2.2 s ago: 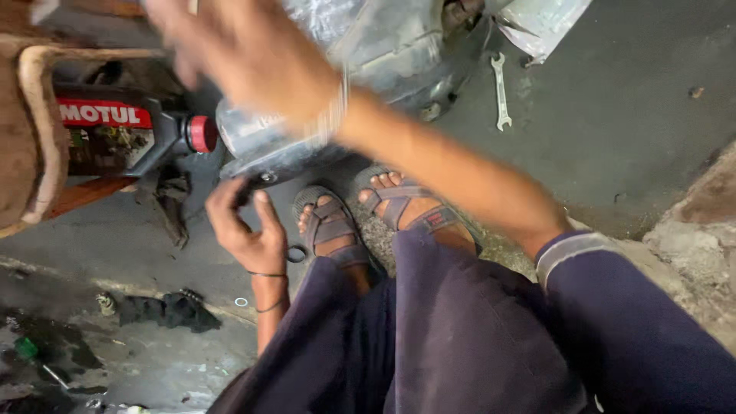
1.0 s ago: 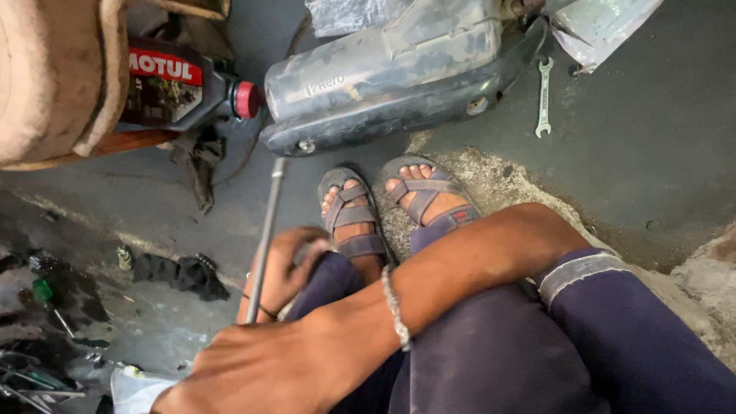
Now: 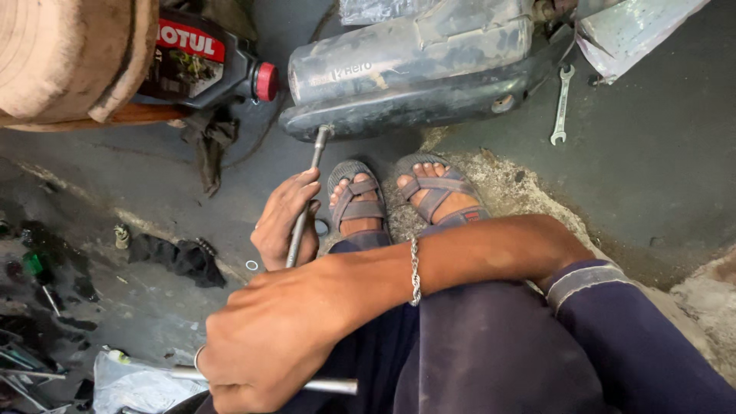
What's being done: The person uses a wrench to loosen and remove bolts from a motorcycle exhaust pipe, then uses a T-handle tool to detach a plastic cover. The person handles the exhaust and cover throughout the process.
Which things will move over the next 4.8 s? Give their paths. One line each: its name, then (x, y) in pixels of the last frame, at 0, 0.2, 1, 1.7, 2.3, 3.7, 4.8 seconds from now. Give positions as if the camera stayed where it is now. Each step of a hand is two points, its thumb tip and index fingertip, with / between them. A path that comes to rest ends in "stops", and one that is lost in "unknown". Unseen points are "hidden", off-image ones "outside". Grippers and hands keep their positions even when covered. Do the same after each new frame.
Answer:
metal T-handle socket wrench: (290, 262) (299, 260) (320, 261) (315, 244) (303, 237) (317, 249) (337, 244)
left hand: (315, 199)/(313, 183) (319, 199)/(316, 186) (341, 198)/(332, 192) (330, 186)/(315, 185) (324, 181)/(312, 175) (334, 175)/(324, 173) (341, 148)/(322, 134)
right hand: (228, 399)/(254, 376) (240, 400)/(270, 373) (297, 395)/(320, 355) (323, 372)/(291, 351) (286, 371)/(280, 340) (320, 380)/(296, 353) (314, 384)/(321, 350)

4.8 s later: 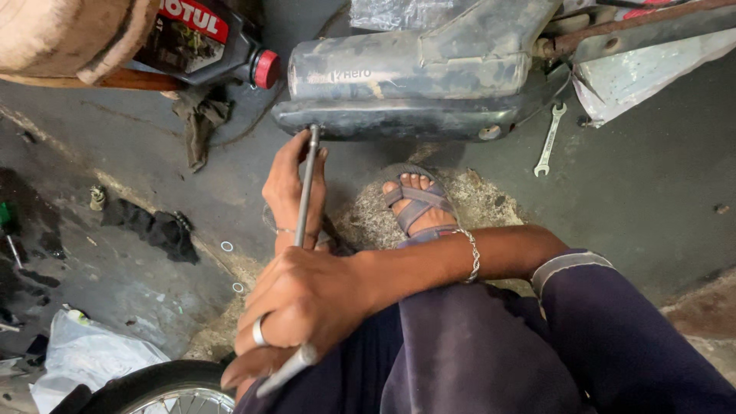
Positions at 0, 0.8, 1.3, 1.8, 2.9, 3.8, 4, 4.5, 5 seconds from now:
metal T-handle socket wrench: (298, 247) (509, 265) (683, 154) (654, 171) stops
black plastic exhaust cover: (409, 120) (410, 122) (410, 122) (415, 116) (392, 141) (394, 147) (399, 136) (396, 139) (393, 138)
left hand: (322, 150)/(305, 134) (319, 130)/(307, 133) (315, 136)/(304, 131) (313, 140)/(308, 131) (313, 138)/(307, 131) (310, 136)/(306, 131) (310, 136)/(306, 130) (312, 139)/(308, 133) (315, 139)/(304, 145)
right hand: (245, 384)/(260, 351) (499, 274)/(478, 283) (716, 118)/(693, 140) (561, 135)/(579, 110) (405, 174)/(421, 134) (415, 185)/(439, 145) (428, 177)/(446, 134) (426, 177)/(437, 137) (429, 175)/(439, 134)

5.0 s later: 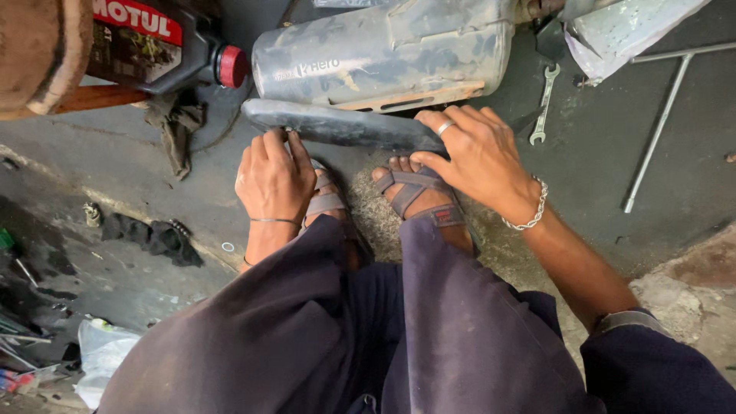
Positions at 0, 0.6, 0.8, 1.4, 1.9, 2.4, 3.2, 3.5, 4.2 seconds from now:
grey motorcycle exhaust muffler: (383, 55) (383, 55) (383, 55) (388, 59) (412, 83) (427, 93) (427, 77) (418, 65) (398, 62)
black plastic exhaust cover: (374, 129) (381, 123) (380, 129) (382, 137) (400, 161) (404, 173) (407, 161) (414, 144) (398, 117)
silver cover bolt: (285, 129) (287, 128) (287, 128) hidden hidden hidden hidden hidden (293, 142)
left hand: (295, 135)/(284, 143) (296, 133)/(291, 144) (294, 136)/(287, 140) (300, 145)/(257, 104) (323, 175)/(299, 162) (329, 191)/(315, 183) (324, 178)/(311, 163) (319, 170)/(309, 158) (292, 146)/(280, 138)
right hand: (418, 160)/(424, 115) (425, 149)/(458, 111) (423, 156)/(453, 120) (438, 167)/(462, 137) (452, 171)/(470, 154) (466, 180)/(483, 167) (472, 175)/(496, 155) (466, 162)/(492, 114) (590, 111)/(629, 81)

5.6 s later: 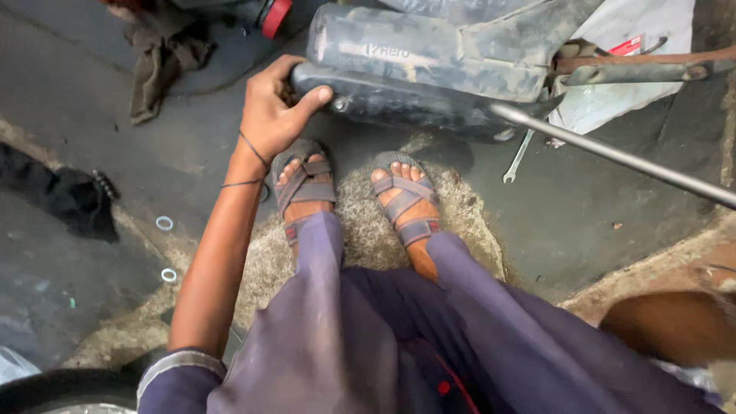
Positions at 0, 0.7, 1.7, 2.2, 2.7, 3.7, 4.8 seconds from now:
metal T-handle socket wrench: (655, 170) (384, 214) (339, 238) (348, 179) (304, 160) (368, 149) (353, 176)
grey motorcycle exhaust muffler: (443, 48) (441, 49) (444, 49) (447, 43) (442, 35) (441, 39) (446, 34)
black plastic exhaust cover: (420, 106) (427, 105) (428, 108) (432, 102) (426, 95) (451, 105) (441, 97)
silver cover bolt: (340, 105) (334, 107) (337, 98) (336, 91) (333, 84) stops
left hand: (328, 93)/(314, 73) (333, 91)/(320, 74) (329, 80)/(322, 76) (331, 65)/(324, 62) (329, 56)/(322, 57) (328, 50)/(323, 47) (329, 49)/(324, 48)
right hand: outside (430, 342)/(445, 311) (297, 361)/(278, 305) (325, 260)/(331, 264) (301, 211)/(271, 179) (361, 170)/(361, 182) (347, 227)/(374, 230)

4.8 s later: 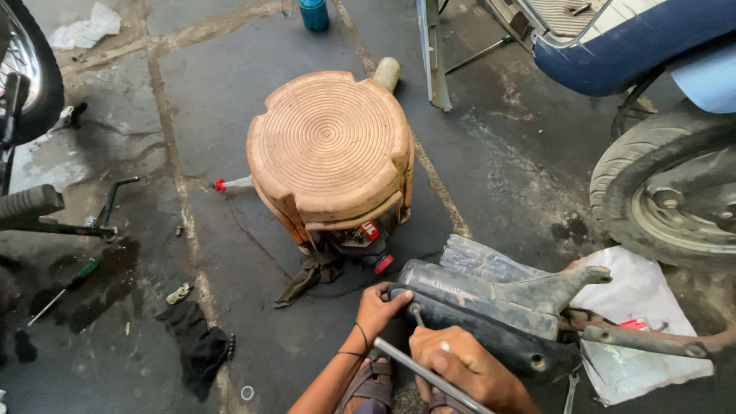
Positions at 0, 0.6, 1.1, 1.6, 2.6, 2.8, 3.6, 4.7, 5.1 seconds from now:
metal T-handle socket wrench: (429, 351) (420, 336) (414, 342) (426, 347) (422, 343) (440, 350) (419, 342) (435, 325) (416, 333)
black plastic exhaust cover: (489, 338) (488, 336) (489, 337) (495, 340) (491, 338) (496, 331) (490, 330) (496, 324) (498, 334)
right hand: (427, 366)/(438, 391) (434, 367)/(417, 354) (426, 370)/(411, 356) (444, 347)/(422, 364) (435, 380)/(415, 357) (449, 337)/(431, 366) (436, 353)/(417, 362) (453, 330)/(431, 349) (438, 337)/(420, 340)

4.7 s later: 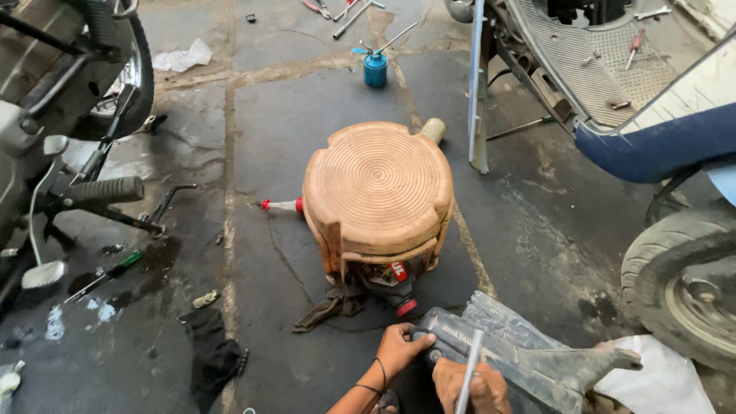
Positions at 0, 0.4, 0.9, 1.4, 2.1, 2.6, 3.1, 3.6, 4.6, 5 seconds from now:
metal T-handle socket wrench: (460, 377) (441, 381) (458, 394) (450, 387) (460, 383) (472, 386) (475, 399) (457, 413) outside outside
grey motorcycle exhaust muffler: (509, 360) (510, 361) (509, 363) (509, 362) (510, 361) (511, 361) (511, 360) (508, 369) (510, 379) (508, 380)
black plastic exhaust cover: (514, 396) (515, 407) (517, 410) (515, 409) (516, 407) (522, 413) (513, 410) (500, 412) outside outside
silver cover bolt: (435, 355) (432, 356) (433, 357) (434, 356) (433, 355) (434, 359) (435, 361) (432, 365) (425, 377) (425, 377)
left hand: (433, 336)/(427, 336) (431, 337)/(424, 340) (432, 335)/(425, 340) (431, 336)/(425, 340) (432, 335)/(424, 340) (434, 336)/(427, 341) (433, 338)/(425, 342) (427, 343)/(421, 348) (420, 354)/(414, 350) (420, 355)/(414, 350)
right hand: (479, 385)/(452, 403) (463, 389)/(442, 390) (474, 384)/(457, 411) (470, 383)/outside (468, 401)/(443, 396) (471, 390)/(458, 413) outside outside outside outside

